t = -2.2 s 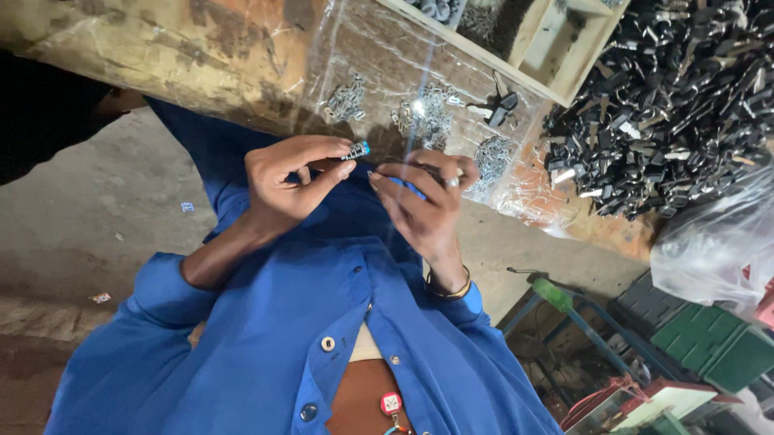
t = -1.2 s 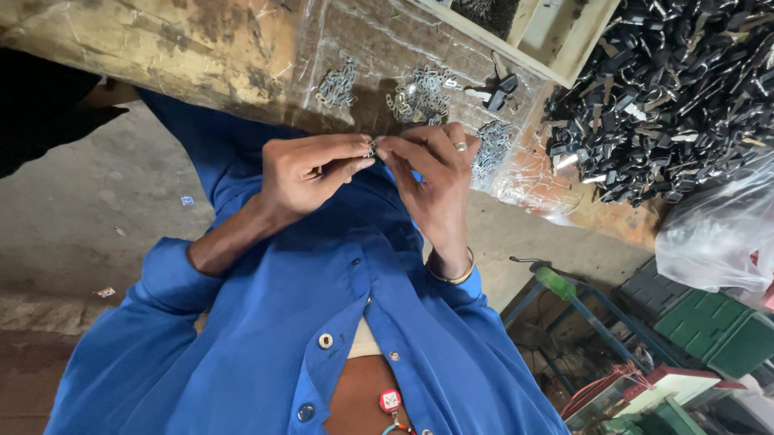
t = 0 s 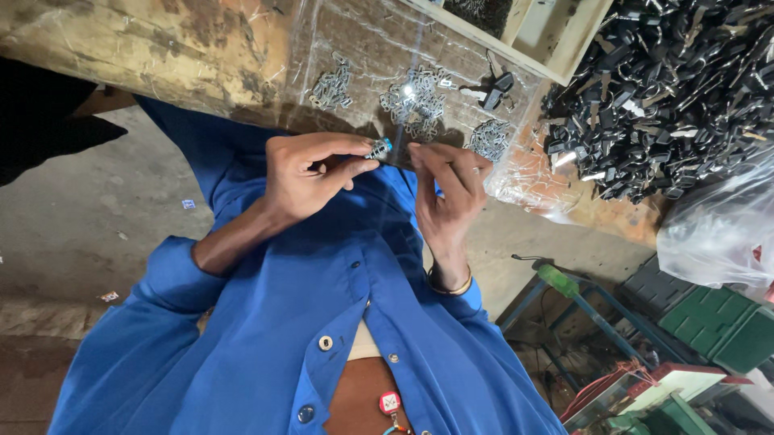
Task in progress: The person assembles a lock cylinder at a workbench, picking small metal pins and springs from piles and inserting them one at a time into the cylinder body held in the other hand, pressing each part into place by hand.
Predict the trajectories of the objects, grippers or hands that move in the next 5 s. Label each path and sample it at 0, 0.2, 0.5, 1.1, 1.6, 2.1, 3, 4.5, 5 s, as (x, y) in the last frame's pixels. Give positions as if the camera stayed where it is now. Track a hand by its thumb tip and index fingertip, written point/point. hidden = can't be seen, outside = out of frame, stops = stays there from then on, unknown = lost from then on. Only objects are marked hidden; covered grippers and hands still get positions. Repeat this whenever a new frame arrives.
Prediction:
left hand: (372, 162)/(370, 144) (377, 164)/(373, 143) (374, 167)/(374, 154) (375, 175)/(374, 157) (376, 170)/(374, 152) (373, 169)/(373, 154) (377, 171)/(371, 152) (365, 162)/(361, 143) (354, 157)/(353, 143)
right hand: (413, 156)/(417, 147) (401, 158)/(409, 153) (389, 166)/(405, 158) (426, 187)/(467, 157) (412, 183)/(417, 176) (388, 171)/(401, 160) (404, 170)/(411, 164) (389, 162)/(408, 149) (371, 157)/(397, 138)

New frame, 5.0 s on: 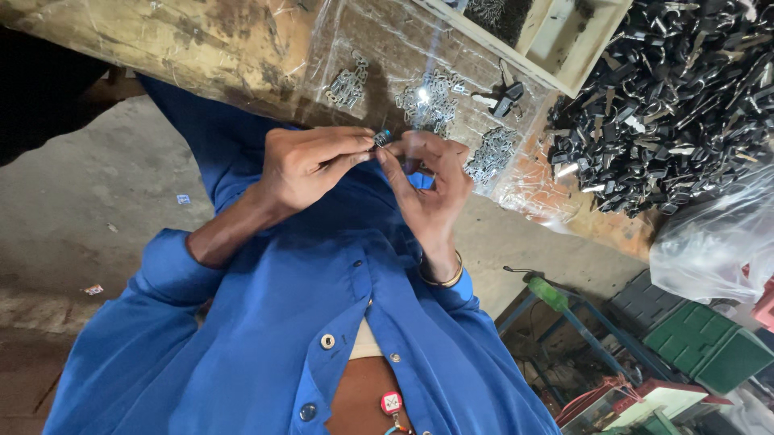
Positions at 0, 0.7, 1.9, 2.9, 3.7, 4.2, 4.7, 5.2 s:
lock cylinder with blue end: (380, 139) (374, 131) (407, 158) hidden hidden hidden hidden hidden
left hand: (364, 153)/(365, 140) (362, 147)/(357, 128) (400, 168)/(409, 145) (405, 188)/(410, 162) unknown
right hand: (381, 154)/(407, 137) (384, 168)/(386, 159) (518, 136)/(544, 131) (637, 119)/(660, 119) (707, 149)/(730, 131) (551, 87)/(567, 61) (557, 62)/(570, 41) outside

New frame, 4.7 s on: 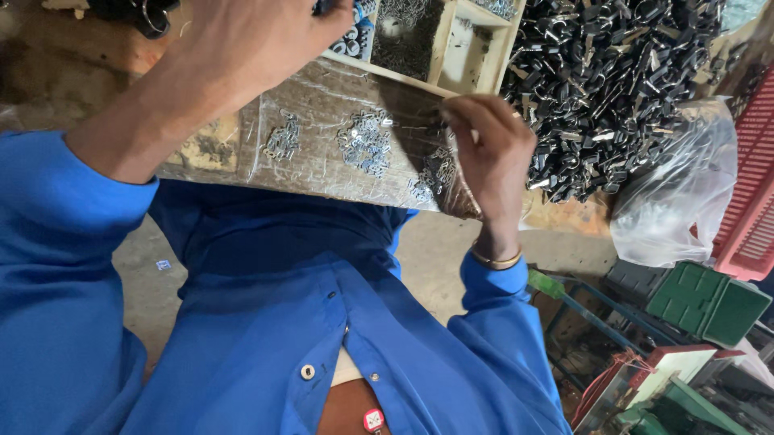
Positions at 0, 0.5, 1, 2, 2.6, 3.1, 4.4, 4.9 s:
lock cylinder with blue end: hidden (409, 7) outside outside outside outside outside outside
right hand: (443, 114)/(447, 99) (412, 46)/(427, 27) outside outside outside outside outside outside

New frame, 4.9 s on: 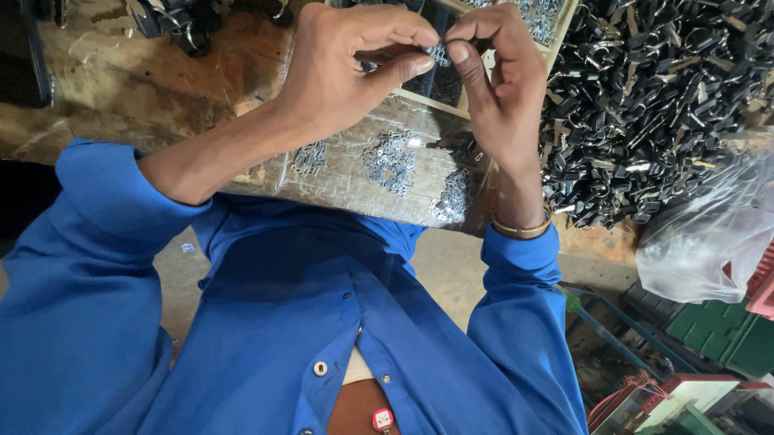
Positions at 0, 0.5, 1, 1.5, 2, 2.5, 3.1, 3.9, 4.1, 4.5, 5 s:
lock cylinder with blue end: (438, 53) (438, 59) (440, 58) (437, 58) (428, 57) (390, 155) (360, 233) stops
left hand: (423, 60)/(430, 35) (425, 66)/(429, 46) (417, 63)/(422, 47) (419, 63)/(423, 49) (404, 71)/(407, 55) unknown
right hand: (448, 46)/(455, 43) (447, 49)/(452, 40) (468, 50)/(465, 45) (460, 50)/(453, 41) (472, 73)/(477, 48) (407, 240)/(434, 228) (383, 246)/(386, 241) (372, 242)/(385, 236) (376, 239)/(397, 230) (375, 243)/(377, 231) (377, 243)/(393, 228)

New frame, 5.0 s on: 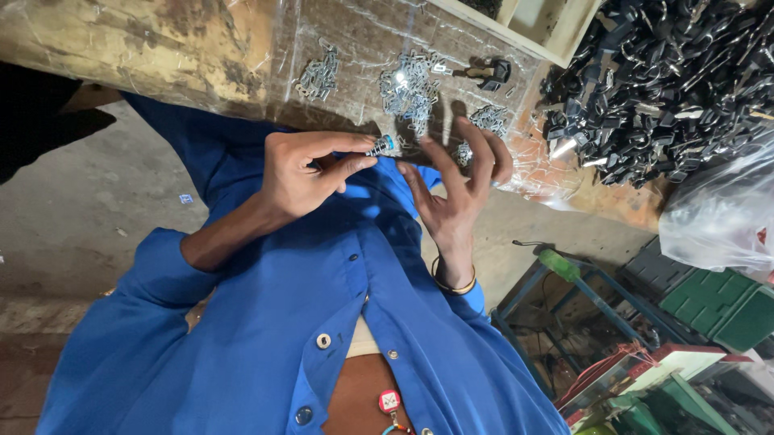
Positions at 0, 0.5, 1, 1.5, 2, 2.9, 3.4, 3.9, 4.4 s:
lock cylinder with blue end: (382, 145) (382, 143) (383, 147) (390, 156) (368, 135) (300, 105) (334, 121) (308, 108) (330, 120)
left hand: (368, 161)/(368, 142) (369, 160)/(368, 140) (372, 163)/(369, 142) (374, 173)/(376, 161) (359, 151)/(356, 132) (289, 125)/(282, 109) (327, 137)/(320, 118) (297, 129)/(292, 109) (321, 137)/(314, 117)
right hand: (401, 166)/(423, 144) (411, 173)/(415, 169) (395, 158)/(413, 146) (393, 170)/(404, 158) (397, 161)/(401, 157) (333, 148)/(333, 112) (351, 134)/(355, 120) (330, 141)/(338, 106) (344, 135)/(359, 122)

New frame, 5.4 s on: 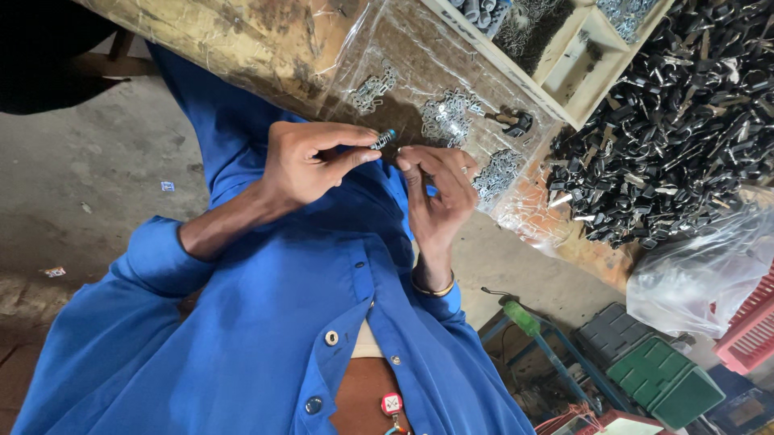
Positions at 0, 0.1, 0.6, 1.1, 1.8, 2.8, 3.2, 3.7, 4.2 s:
lock cylinder with blue end: (383, 139) (385, 141) (387, 144) (389, 143) (394, 144) (400, 145) (414, 179) (424, 169) (426, 161)
set of black-headed keys: (514, 122) (514, 122) (514, 122) (514, 122) (514, 122) (514, 122) (514, 122) (530, 154) (456, 177)
left hand: (372, 154)/(370, 135) (374, 155)/(371, 136) (373, 157)/(374, 141) (377, 156)/(378, 138) (381, 156)/(382, 138) (383, 159)/(387, 143) (391, 184)/(402, 175) (420, 179)/(431, 154) (420, 165)/(432, 148)
right hand: (399, 160)/(408, 155) (395, 160)/(406, 152) (390, 177)/(392, 166) (358, 130)/(364, 121) (355, 141)/(359, 126) (401, 162)/(429, 148) (396, 189)/(415, 167) (525, 165)/(547, 155) (453, 181)/(470, 165)

